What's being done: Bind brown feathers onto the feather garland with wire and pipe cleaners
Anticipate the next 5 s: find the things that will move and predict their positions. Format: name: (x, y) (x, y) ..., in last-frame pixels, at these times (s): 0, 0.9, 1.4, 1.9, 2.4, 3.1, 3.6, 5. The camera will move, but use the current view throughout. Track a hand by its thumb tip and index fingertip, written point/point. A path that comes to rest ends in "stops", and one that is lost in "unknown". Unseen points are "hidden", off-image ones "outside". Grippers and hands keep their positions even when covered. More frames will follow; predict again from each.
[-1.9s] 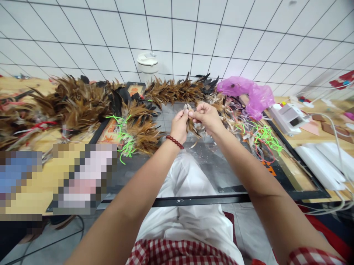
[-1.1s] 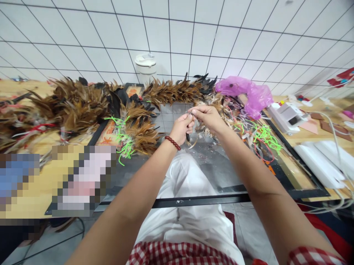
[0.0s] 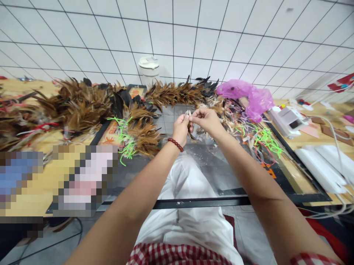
small bundle of brown feathers: (189, 125) (191, 125) (187, 126) (191, 132) (194, 129) (192, 132) (192, 132) (189, 128)
left hand: (190, 112)/(190, 120) (193, 112)/(193, 120) (189, 112)/(188, 119) (199, 117)/(195, 125) (199, 115)/(197, 122) (197, 119)/(195, 124) (196, 119)/(195, 124) (191, 115)/(190, 121)
right hand: (187, 118)/(192, 119) (192, 114)/(194, 116) (190, 118)/(188, 117) (195, 116)/(190, 117) (191, 112)/(193, 116) (202, 113)/(202, 114) (242, 126)/(243, 127) (197, 113)/(199, 114)

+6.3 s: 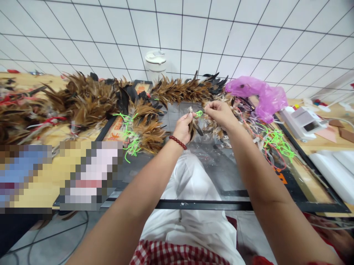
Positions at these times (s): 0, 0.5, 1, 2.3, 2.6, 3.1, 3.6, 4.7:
small bundle of brown feathers: (193, 125) (193, 124) (195, 127) (200, 129) (201, 128) (204, 130) (198, 127) (194, 125)
neon green pipe cleaner: (199, 113) (202, 113) (206, 118) (200, 120) (204, 118) (210, 122) (201, 117) (196, 112)
left hand: (194, 112)/(194, 115) (195, 111)/(194, 115) (199, 115)/(199, 120) (205, 126)/(204, 129) (206, 122)/(208, 125) (208, 127)/(211, 128) (201, 118)/(204, 120) (199, 112)/(200, 114)
right hand: (204, 112)/(205, 112) (204, 110)/(208, 112) (211, 98)/(217, 101) (202, 124)/(204, 125) (207, 117)/(209, 118) (206, 114)/(209, 116) (204, 109)/(208, 114) (196, 112)/(197, 110)

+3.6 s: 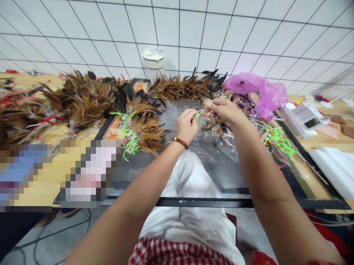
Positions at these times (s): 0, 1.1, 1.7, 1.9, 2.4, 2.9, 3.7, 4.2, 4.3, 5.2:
small bundle of brown feathers: (196, 125) (192, 123) (195, 119) (196, 116) (197, 116) (203, 124) (205, 133) (198, 120) (198, 120) (195, 119)
neon green pipe cleaner: (199, 115) (194, 109) (192, 106) (190, 104) (187, 106) (197, 113) (200, 120) (187, 109) stops
left hand: (199, 116)/(202, 118) (197, 110)/(198, 111) (194, 109)/(192, 110) (193, 105)/(192, 109) (192, 107)/(190, 110) (201, 114)/(198, 117) (203, 116)/(202, 119) (196, 109)/(195, 112) (195, 108)/(194, 111) (194, 112)/(191, 110)
right hand: (202, 106)/(207, 111) (194, 110)/(195, 108) (195, 114)/(193, 117) (196, 114)/(193, 117) (198, 115)/(194, 116) (204, 109)/(199, 110) (201, 111)/(197, 111) (197, 115)/(198, 116) (196, 114)/(198, 116) (195, 116)/(194, 105)

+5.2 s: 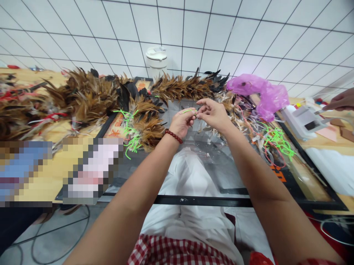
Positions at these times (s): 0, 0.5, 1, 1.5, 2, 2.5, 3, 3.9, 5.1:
small bundle of brown feathers: (197, 119) (192, 115) (190, 113) (194, 115) (194, 113) (195, 102) (196, 93) (196, 99) (208, 110)
neon green pipe cleaner: (189, 111) (188, 114) (185, 111) (191, 112) (193, 111) (193, 109) (193, 109) (191, 114) (198, 111)
left hand: (196, 112)/(194, 110) (191, 114)/(193, 110) (189, 109)/(190, 108) (196, 111)/(194, 110) (195, 110)/(193, 110) (193, 104)/(187, 108) (194, 104)/(188, 107) (182, 106)/(179, 108) (196, 109)/(193, 112)
right hand: (198, 115)/(196, 105) (198, 115)/(194, 107) (192, 110)/(193, 105) (195, 109)/(195, 110) (196, 105)/(200, 109) (201, 108)/(203, 110) (198, 111)/(200, 113) (202, 111)/(201, 114) (206, 116)/(201, 113)

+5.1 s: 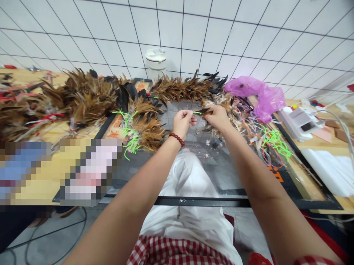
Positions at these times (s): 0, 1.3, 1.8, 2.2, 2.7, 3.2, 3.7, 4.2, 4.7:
small bundle of brown feathers: (206, 111) (143, 108) stops
small whitish feather tuft: hidden hidden hidden hidden (198, 129) (201, 117) (195, 114) (195, 115) (204, 123)
right hand: (204, 117)/(200, 114) (153, 109)/(149, 105) (213, 121)/(208, 122) (202, 128)/(201, 129) (200, 128)/(197, 126) (204, 118)/(203, 121) (217, 118)/(212, 118) (216, 112)/(215, 114) (214, 109)/(214, 111)

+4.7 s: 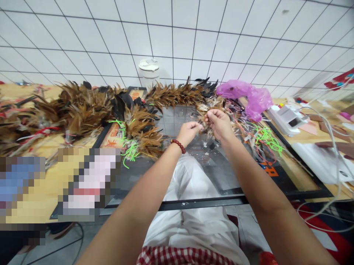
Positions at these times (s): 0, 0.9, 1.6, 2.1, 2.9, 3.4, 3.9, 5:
small whitish feather tuft: (200, 127) (191, 117) (194, 122) (196, 125) (190, 121) (187, 121) (194, 120) (186, 120)
loose light brown feather: hidden hidden hidden (204, 111) (198, 119) hidden hidden hidden
left hand: (202, 126)/(202, 129) (191, 117)/(191, 119) (196, 120)/(196, 124) (196, 122)/(197, 125) (191, 117)/(191, 119) (188, 115)/(188, 119) (197, 120)/(197, 120) (186, 112)/(186, 117)
right hand: (208, 112)/(208, 114) (197, 119)/(197, 122) (198, 118)/(197, 117) (205, 112)/(204, 114) (201, 115)/(203, 118) (200, 129)/(199, 127) (197, 122)/(199, 127) (202, 136)/(200, 132)

